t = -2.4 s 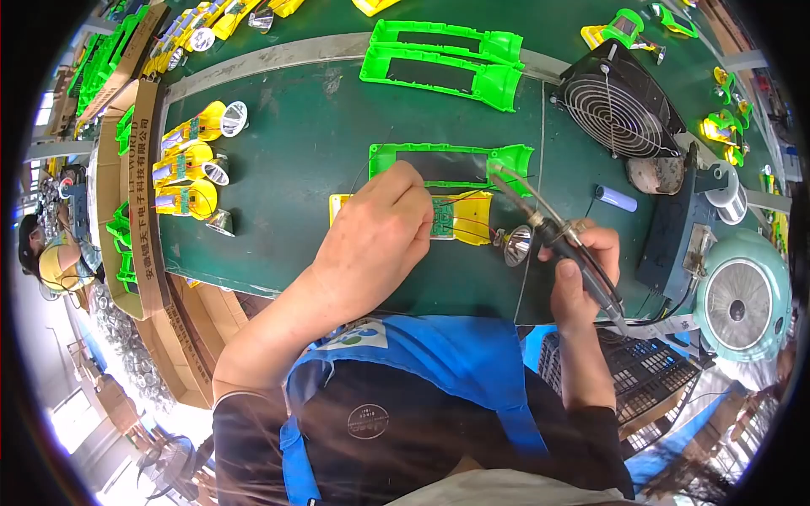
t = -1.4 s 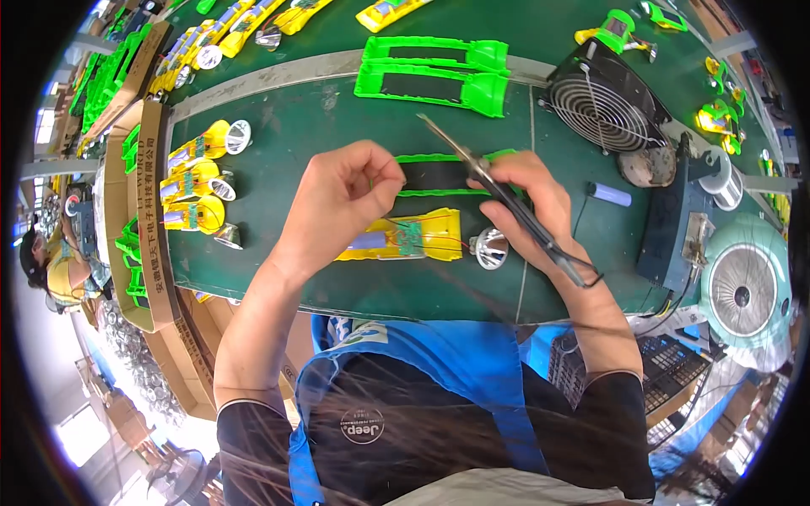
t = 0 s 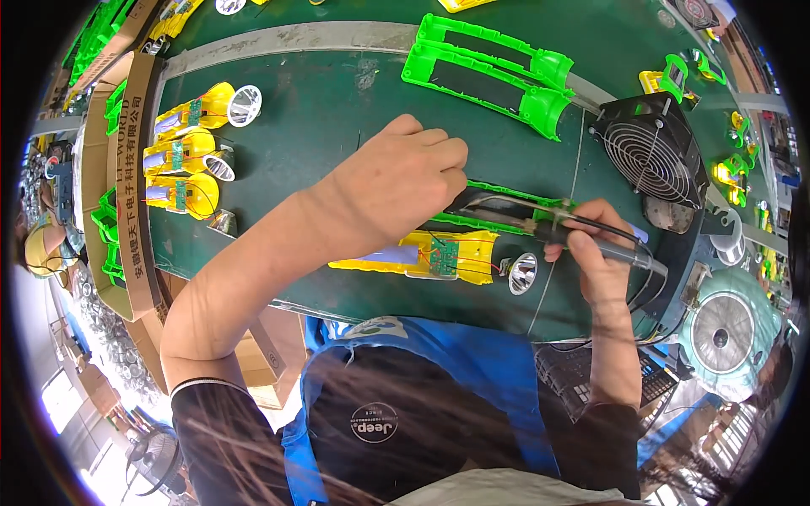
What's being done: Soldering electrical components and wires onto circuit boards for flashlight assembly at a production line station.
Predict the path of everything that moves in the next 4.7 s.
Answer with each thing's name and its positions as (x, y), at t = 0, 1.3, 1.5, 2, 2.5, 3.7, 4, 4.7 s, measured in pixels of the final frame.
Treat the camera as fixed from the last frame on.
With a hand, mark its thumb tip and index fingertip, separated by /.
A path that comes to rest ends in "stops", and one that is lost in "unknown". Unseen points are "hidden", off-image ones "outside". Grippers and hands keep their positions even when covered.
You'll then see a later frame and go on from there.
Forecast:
soldering iron with solder feed tube: (557, 235) (614, 236) (600, 190) (604, 239) (585, 242) (582, 257) (585, 257) (560, 278)
green flashlight cover with solar panel: (496, 209) (509, 211) (510, 210) (480, 220) (473, 221) (478, 222) (471, 214) (471, 214)
yellow flashlight body with circuit board: (421, 254) (421, 254) (421, 254) (421, 254) (421, 254) (421, 254) (421, 254) (454, 268)
left hand: (436, 198)/(434, 195) (455, 226)/(465, 221) (478, 245)/(488, 244) (467, 230)/(473, 226) (468, 228)/(472, 227) (475, 228)/(475, 228) (384, 194)/(389, 167) (432, 269)/(442, 266)
right hand: (570, 233)/(570, 220) (631, 254)/(623, 230) (626, 205)/(613, 178) (616, 231)/(604, 224) (585, 241)/(583, 232) (589, 274)/(593, 253) (597, 266)/(598, 250) (564, 270)/(562, 258)

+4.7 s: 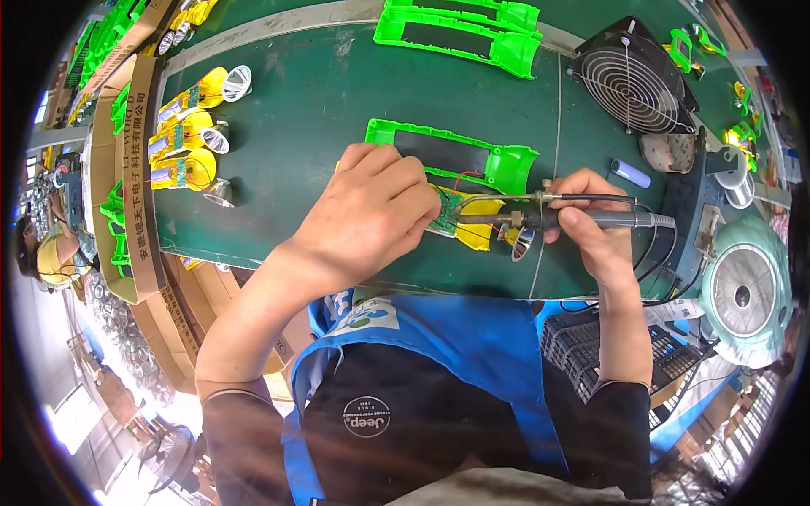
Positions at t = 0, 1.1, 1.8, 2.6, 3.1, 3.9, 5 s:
soldering iron with solder feed tube: (557, 219) (557, 230) (585, 213) (530, 73) (571, 160) (532, 154) (704, 175)
green flashlight cover with solar panel: (451, 156) (451, 156) (451, 156) (451, 172) outside outside outside
yellow flashlight body with circuit board: (440, 213) (439, 209) (441, 209) (429, 210) outside outside outside
green flashlight cover with solar panel: (456, 38) (456, 38) (456, 38) (456, 38) (485, 98) (470, 100) (430, 74)
yellow flashlight body with circuit board: hidden hidden hidden outside outside outside (432, 159)
left hand: (418, 217)/(425, 208) (413, 216)/(425, 210) (415, 214)/(427, 208) (403, 182)/(414, 144) outside outside (122, 185)/(118, 180)
right hand: (559, 207)/(557, 199) (553, 225)/(553, 213) (607, 220)/(594, 197) (529, 91)/(531, 58) (549, 189)/(572, 177) (520, 180)/(537, 162) (707, 233)/(701, 201)

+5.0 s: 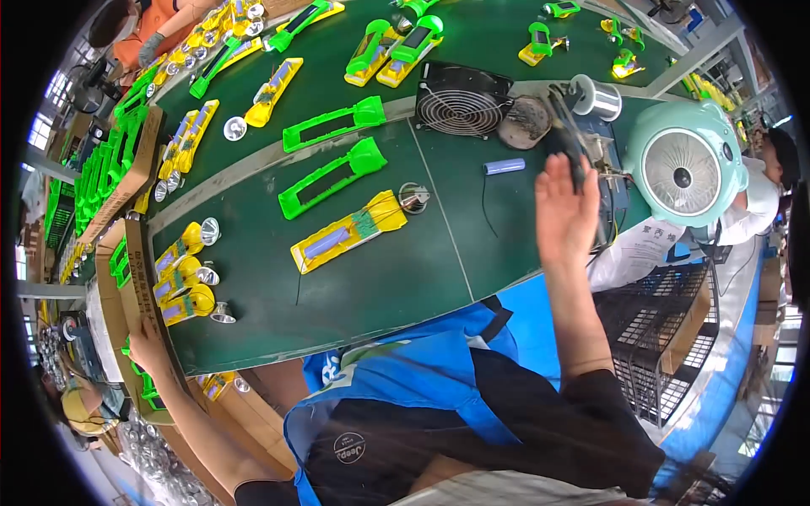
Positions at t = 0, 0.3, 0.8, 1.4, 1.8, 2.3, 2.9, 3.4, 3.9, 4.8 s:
soldering iron with solder feed tube: (570, 137) (549, 143) hidden hidden hidden hidden hidden hidden hidden (547, 147)
green flashlight cover with solar panel: (332, 125) (332, 125) (332, 125) (332, 125) (332, 125) (332, 125) (332, 125) hidden hidden (358, 130)
cardboard tray full of green covers: (116, 171) (116, 171) (127, 161) (114, 165) (60, 270) (84, 344) (114, 327) stops
green flashlight cover with solar panel: hidden hidden hidden hidden hidden (89, 277) (89, 277) (140, 237) (116, 259) hidden
left hand: (145, 318)/(139, 314) (164, 304)/(158, 300) (142, 162)/(152, 173) (124, 190)/(120, 204) (76, 318)/(73, 305) (114, 393)/(113, 379) (125, 378)/(124, 361) (116, 384)/(111, 366) (108, 280)/(103, 264) (331, 136)/(337, 110)
right hand: (598, 177)/(580, 157) (581, 153)/(574, 155) (180, 89)/(195, 84) (160, 117)/(171, 104) (96, 220)/(116, 225) (122, 402)/(137, 379) (118, 412)/(123, 414) (131, 207)/(133, 212) (131, 208)/(126, 197) (570, 168)/(558, 157)

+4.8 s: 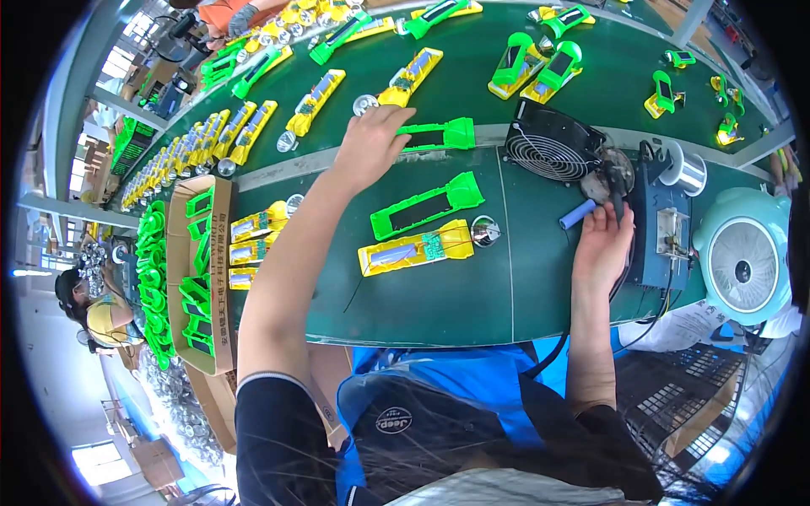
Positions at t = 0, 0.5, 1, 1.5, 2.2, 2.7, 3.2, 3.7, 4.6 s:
soldering iron with solder feed tube: (615, 187) (556, 254) (481, 242) (540, 256) (514, 289) (516, 287) (538, 234) (493, 195) (507, 229)
green flashlight cover with solar panel: (425, 209) (425, 209) (425, 209) (425, 209) (425, 209) (425, 209) (425, 209) (421, 209) (458, 237)
green flashlight cover with solar panel: (430, 137) (420, 166) stops
yellow flashlight body with circuit board: (416, 249) (425, 243) (426, 243) (441, 258) (437, 259) (436, 259) (440, 258) (392, 266) (392, 266)
left hand: (403, 138)/(412, 114) (395, 262)/(408, 248) (409, 259)/(414, 249) (433, 269)/(432, 262) (428, 263)/(427, 258) (428, 262)/(427, 256) (430, 260)/(428, 254) (458, 265)/(466, 252) (409, 226)/(406, 224)
right hand: (634, 214)/(624, 200) (582, 258)/(573, 252) (468, 258)/(486, 232) (551, 277)/(558, 254) (508, 295)/(523, 288) (516, 294)/(529, 284) (537, 252)/(555, 230) (472, 201)/(484, 176) (509, 219)/(512, 218)

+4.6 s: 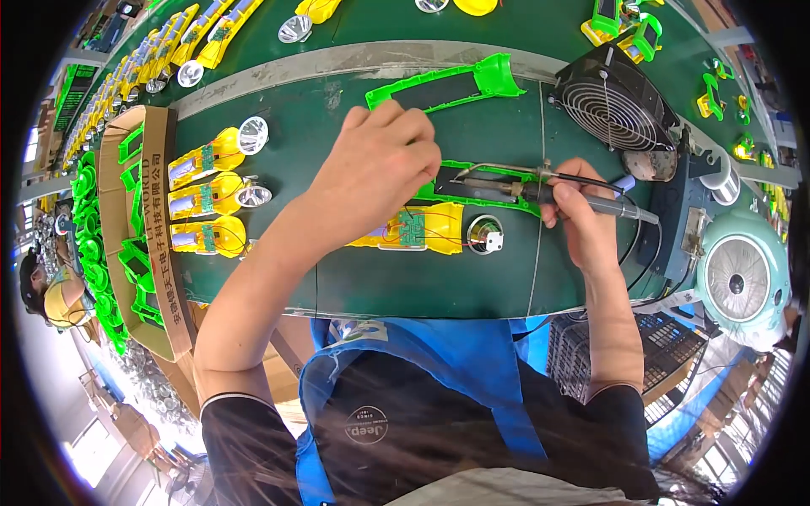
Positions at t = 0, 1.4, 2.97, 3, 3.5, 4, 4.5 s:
soldering iron with solder feed tube: (551, 195) (564, 201) (571, 206) (572, 207) (574, 215) (554, 230) (587, 230)
green flashlight cover with solar panel: (475, 187) (479, 189) (454, 195) (454, 195) (456, 194) (458, 193) (455, 181)
left hand: (421, 170)/(419, 169) (409, 172)/(419, 167) (453, 203)/(458, 202) (453, 203)/(458, 202) (455, 206)/(457, 204) (459, 202)/(460, 203) (414, 210)/(432, 191)
right hand: (559, 185)/(555, 181) (576, 197)/(568, 187) (563, 197)/(564, 194) (563, 198)/(564, 195) (573, 206)/(573, 202) (547, 245)/(559, 217) (602, 238)/(596, 221)

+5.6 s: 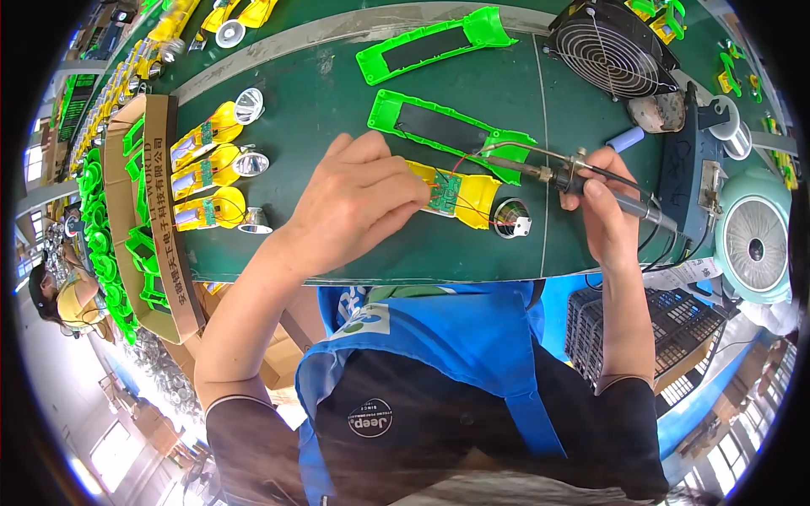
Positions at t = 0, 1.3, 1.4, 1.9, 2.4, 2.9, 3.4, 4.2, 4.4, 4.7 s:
soldering iron with solder feed tube: (572, 181) (561, 198) (571, 193) (576, 95) (556, 143) (546, 178) (540, 185) (652, 178) (589, 199) (574, 184)
green flashlight cover with solar panel: (448, 132) (448, 132) (448, 132) (455, 146) (342, 14) outside outside outside hidden hidden
green flashlight cover with solar panel: (433, 47) (433, 47) (433, 47) (433, 47) (484, 116) (477, 149) (481, 166) (437, 94) stops
yellow flashlight body with circuit board: (434, 191) (438, 197) (439, 197) (426, 188) (381, 32) outside outside stops
yellow flashlight body with circuit board: hidden hidden hidden outside outside outside outside (422, 146) (430, 148) (434, 148)
left hand: (404, 208)/(421, 197) (418, 201)/(424, 197) (420, 202)/(426, 198) (399, 134)/(408, 106) (347, 85)/(305, 43) outside outside (358, 167)/(370, 143) (407, 160)/(406, 131) (391, 154)/(404, 129)
right hand: (591, 183)/(580, 171) (574, 188)/(568, 180) (583, 185)/(573, 174) (553, 97)/(572, 69) (535, 149)/(559, 126) (520, 177)/(546, 149) (517, 186)/(538, 165) (649, 212)/(662, 179) (616, 207)/(603, 194) (592, 187)/(585, 175)

